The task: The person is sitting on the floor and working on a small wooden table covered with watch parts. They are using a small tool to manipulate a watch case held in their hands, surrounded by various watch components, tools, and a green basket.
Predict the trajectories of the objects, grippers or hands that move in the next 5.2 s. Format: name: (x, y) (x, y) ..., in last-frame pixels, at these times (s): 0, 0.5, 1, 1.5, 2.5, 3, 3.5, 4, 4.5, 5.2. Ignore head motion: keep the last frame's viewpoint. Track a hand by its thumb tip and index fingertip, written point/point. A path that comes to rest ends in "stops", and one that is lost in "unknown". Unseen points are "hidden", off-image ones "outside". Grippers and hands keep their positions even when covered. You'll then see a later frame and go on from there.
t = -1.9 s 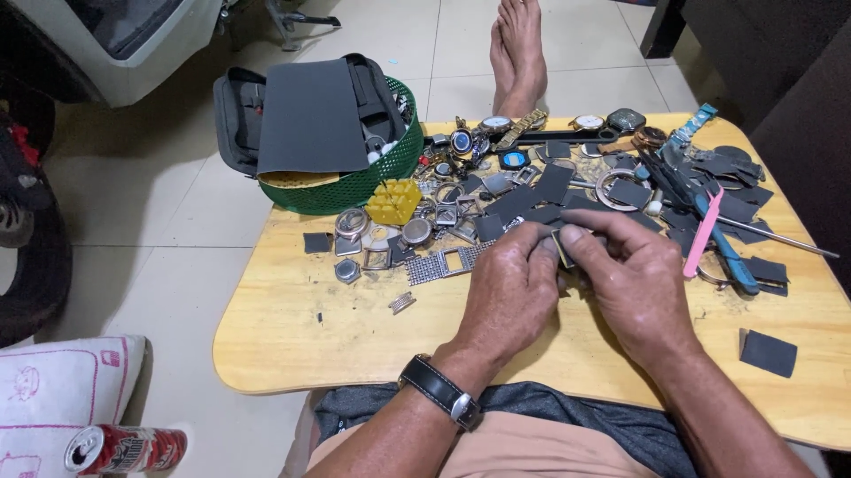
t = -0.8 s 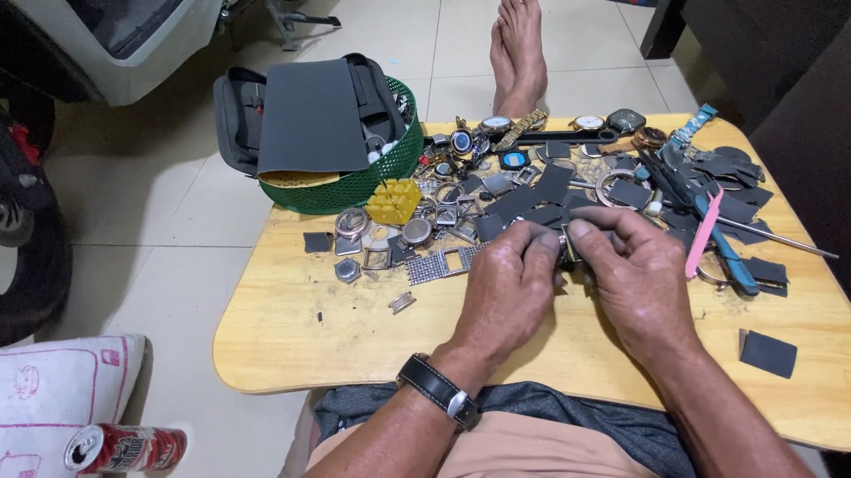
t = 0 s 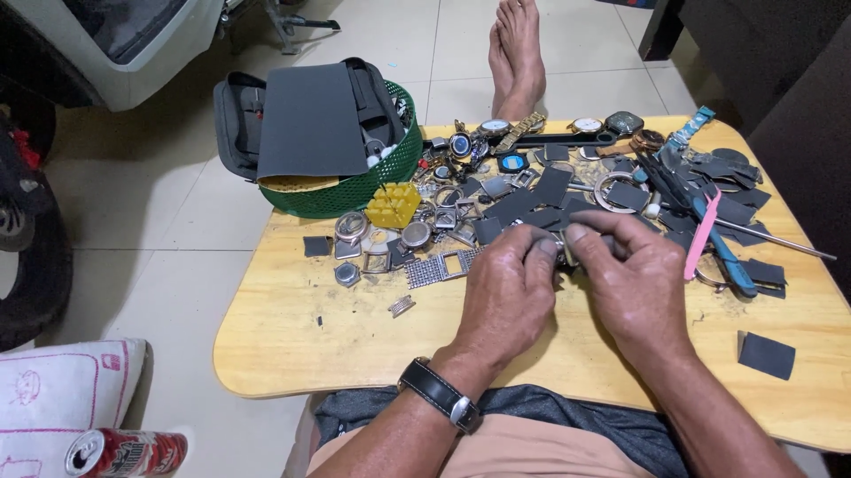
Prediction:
small folded sandpaper piece: (569, 247) (564, 246) (562, 246) (565, 245) (575, 238) (582, 234) (577, 242) (573, 248) (583, 243) (578, 238)
metal watch with link band: (560, 258) (557, 263) (555, 266) (558, 263) (570, 257) (581, 257) (572, 262) (568, 263) (572, 259) (578, 262)
left hand: (542, 245)/(557, 249) (545, 246)/(564, 254) (541, 242)/(560, 249) (537, 247)/(559, 249) (558, 246)/(563, 263) (567, 254)/(572, 267) (562, 251)/(567, 263) (559, 251)/(560, 265) (559, 248)/(561, 265) (565, 256)/(564, 274)
right hand: (579, 233)/(578, 218) (574, 235)/(572, 221) (575, 232)/(573, 220) (571, 234)/(571, 221) (579, 229)/(577, 211) (585, 228)/(588, 211) (578, 234)/(580, 215) (576, 239)/(576, 221) (592, 234)/(595, 215) (583, 231)/(585, 212)

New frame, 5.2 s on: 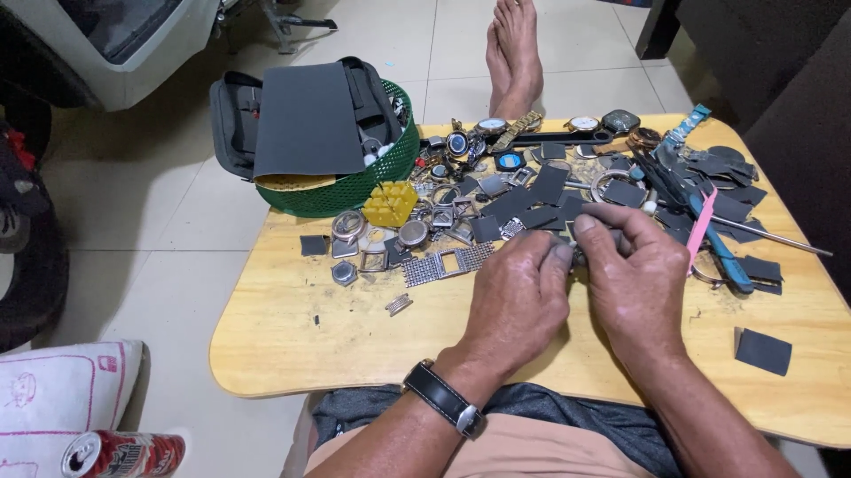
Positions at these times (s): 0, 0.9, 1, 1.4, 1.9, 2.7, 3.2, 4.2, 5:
metal watch with link band: (576, 259) (556, 262) (558, 260) (571, 254) (571, 250) (580, 254) (578, 262) (565, 267) (566, 263)
left hand: (563, 253)/(562, 271) (539, 238)/(556, 248) (543, 234)/(557, 246) (564, 241)/(560, 254) (561, 233)/(554, 255) (563, 259)/(578, 253) (563, 257)/(579, 253) (554, 250)/(572, 246) (551, 249)/(571, 244)
right hand: (581, 228)/(583, 209) (571, 228)/(573, 214) (581, 223)/(583, 208) (585, 229)/(590, 210) (599, 222)/(600, 204) (599, 219)/(601, 206) (588, 226)/(590, 217) (574, 233)/(570, 215) (564, 223)/(560, 212)

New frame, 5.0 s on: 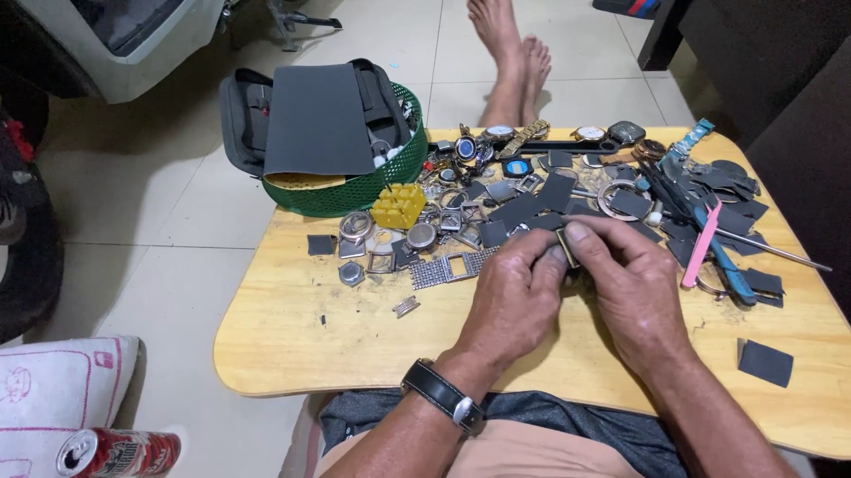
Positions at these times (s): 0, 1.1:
left hand: (554, 256)/(573, 251) (571, 270)/(581, 282)
right hand: (567, 231)/(563, 219) (587, 233)/(592, 210)

